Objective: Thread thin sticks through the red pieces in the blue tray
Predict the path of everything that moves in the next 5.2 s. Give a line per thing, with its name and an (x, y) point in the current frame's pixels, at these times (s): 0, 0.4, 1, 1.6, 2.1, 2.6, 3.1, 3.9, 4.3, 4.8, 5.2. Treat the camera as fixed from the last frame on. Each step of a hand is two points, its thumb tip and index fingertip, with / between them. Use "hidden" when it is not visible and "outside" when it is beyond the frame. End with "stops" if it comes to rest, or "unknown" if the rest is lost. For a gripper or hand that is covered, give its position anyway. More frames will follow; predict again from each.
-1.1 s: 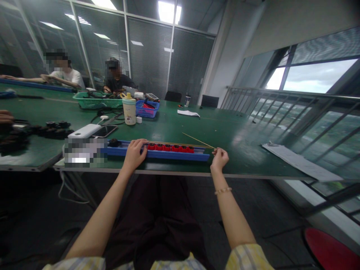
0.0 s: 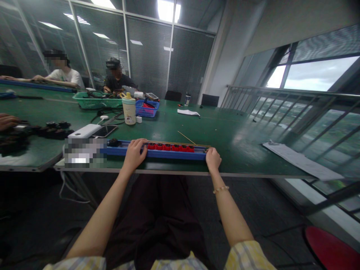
thin wooden stick: (193, 143) (196, 144) (202, 148) (205, 149) stops
thin wooden stick: (179, 144) (179, 144) (179, 144) (179, 144) (180, 144) (182, 144) (184, 143) (196, 144) (192, 145) (196, 144) (197, 144)
right hand: (212, 149)/(207, 151) (218, 150)/(215, 153) (227, 152)/(223, 155) (209, 146)/(208, 145) (212, 146)/(211, 147) (216, 146)/(212, 150) (215, 146)/(212, 154) (223, 150)/(217, 153) (213, 149)/(214, 152) (210, 154)/(212, 156) (211, 152)/(216, 156)

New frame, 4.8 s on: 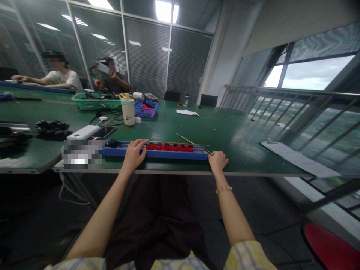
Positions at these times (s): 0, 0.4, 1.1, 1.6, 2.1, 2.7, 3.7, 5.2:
thin wooden stick: (195, 144) (196, 144) (198, 144) (200, 144) (202, 146) stops
thin wooden stick: (178, 144) (178, 144) (178, 144) (178, 144) (178, 144) (177, 143) (195, 143) (202, 148)
right hand: (209, 153)/(211, 156) (210, 152)/(215, 156) (216, 155)/(213, 152) (216, 155)/(214, 154) (209, 147)/(205, 142) (204, 149)/(199, 146) (214, 152)/(214, 151) (218, 161)/(219, 160)

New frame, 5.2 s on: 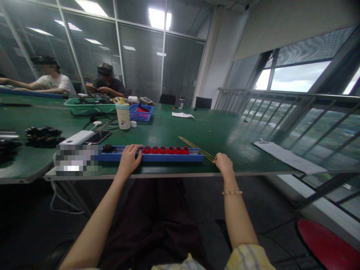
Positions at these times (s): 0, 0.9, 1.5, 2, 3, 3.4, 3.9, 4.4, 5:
thin wooden stick: (199, 149) (199, 149) (198, 150) (198, 148) (198, 145) (183, 127) (173, 140) stops
thin wooden stick: (200, 149) (199, 149) (198, 150) (198, 148) (198, 145) (179, 131) (172, 147) stops
thin wooden stick: (197, 150) (197, 150) (197, 150) (196, 149) (197, 145) (179, 131) (172, 147) stops
right hand: (214, 162)/(215, 161) (215, 160)/(217, 160) (217, 161)/(217, 159) (217, 161)/(218, 159) (217, 155)/(214, 155) (208, 149)/(203, 146) (203, 150)/(197, 148) stops

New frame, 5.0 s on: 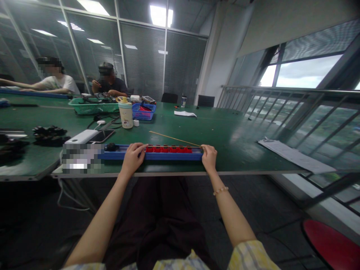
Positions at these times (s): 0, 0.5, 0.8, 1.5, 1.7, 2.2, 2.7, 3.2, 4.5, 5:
thin wooden stick: (177, 139) (177, 136) (177, 135) (173, 143) (173, 143) stops

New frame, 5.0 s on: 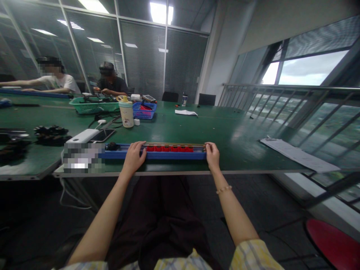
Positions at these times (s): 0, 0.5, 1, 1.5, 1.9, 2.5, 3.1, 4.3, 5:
thin wooden stick: (176, 143) (176, 143) (176, 143) (178, 143) (180, 144) (190, 143) (189, 143) (204, 141) (207, 144)
right hand: (208, 145)/(205, 144) (208, 144)/(204, 144) (209, 144)/(204, 144) (212, 144)/(207, 143) (216, 146)/(216, 142) (215, 146)/(223, 146) (219, 144)/(222, 149) (208, 149)/(207, 148) (214, 155)/(211, 151)

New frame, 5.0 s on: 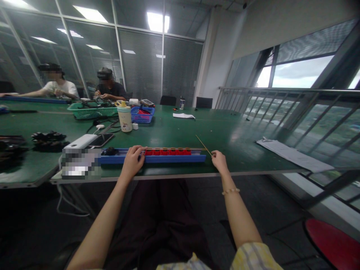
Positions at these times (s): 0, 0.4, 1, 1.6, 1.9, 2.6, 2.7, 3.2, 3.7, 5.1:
thin wooden stick: (205, 146) (205, 149) (204, 149) (208, 153) stops
thin wooden stick: (176, 149) (176, 149) (176, 149) (176, 149) (175, 148) (179, 148) (179, 148) (179, 147) (199, 140) (194, 147)
right hand: (212, 158)/(209, 154) (219, 160)/(216, 159) (221, 160)/(217, 160) (209, 152)/(206, 146) (206, 152)/(203, 149) (213, 148)/(212, 148) (213, 148)/(212, 148) (213, 148)/(209, 149) (223, 150)/(219, 151) (207, 154)/(208, 157)

